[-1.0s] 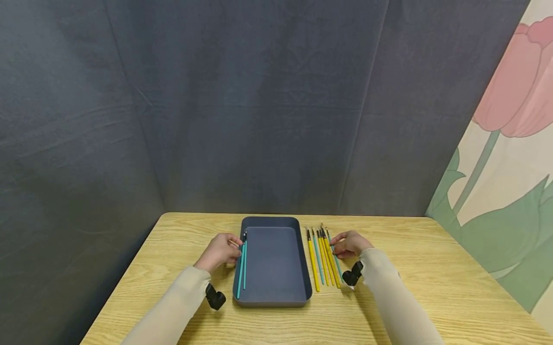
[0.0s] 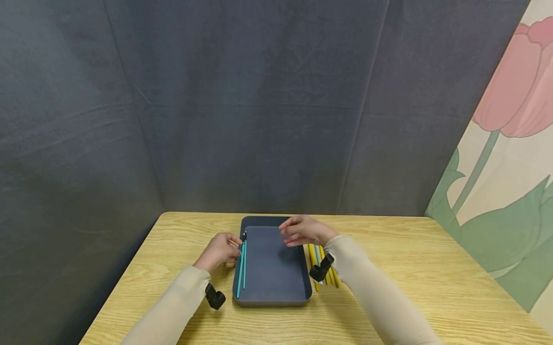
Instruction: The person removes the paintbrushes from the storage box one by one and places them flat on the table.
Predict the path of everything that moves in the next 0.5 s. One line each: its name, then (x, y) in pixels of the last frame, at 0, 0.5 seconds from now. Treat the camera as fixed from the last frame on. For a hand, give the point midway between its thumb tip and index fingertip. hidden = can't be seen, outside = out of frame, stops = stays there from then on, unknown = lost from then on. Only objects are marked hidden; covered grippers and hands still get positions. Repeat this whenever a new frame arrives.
right hand: (288, 231) (258, 237)

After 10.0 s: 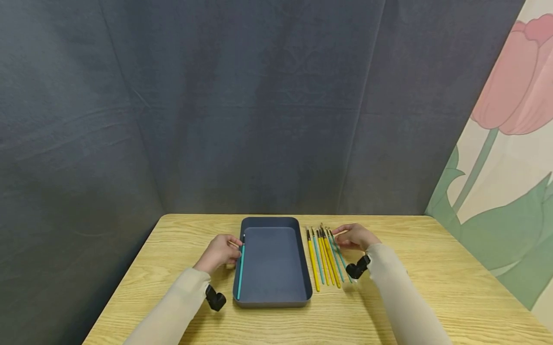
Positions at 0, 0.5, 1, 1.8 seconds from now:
right hand: (340, 237) (317, 225) (290, 223) (256, 240)

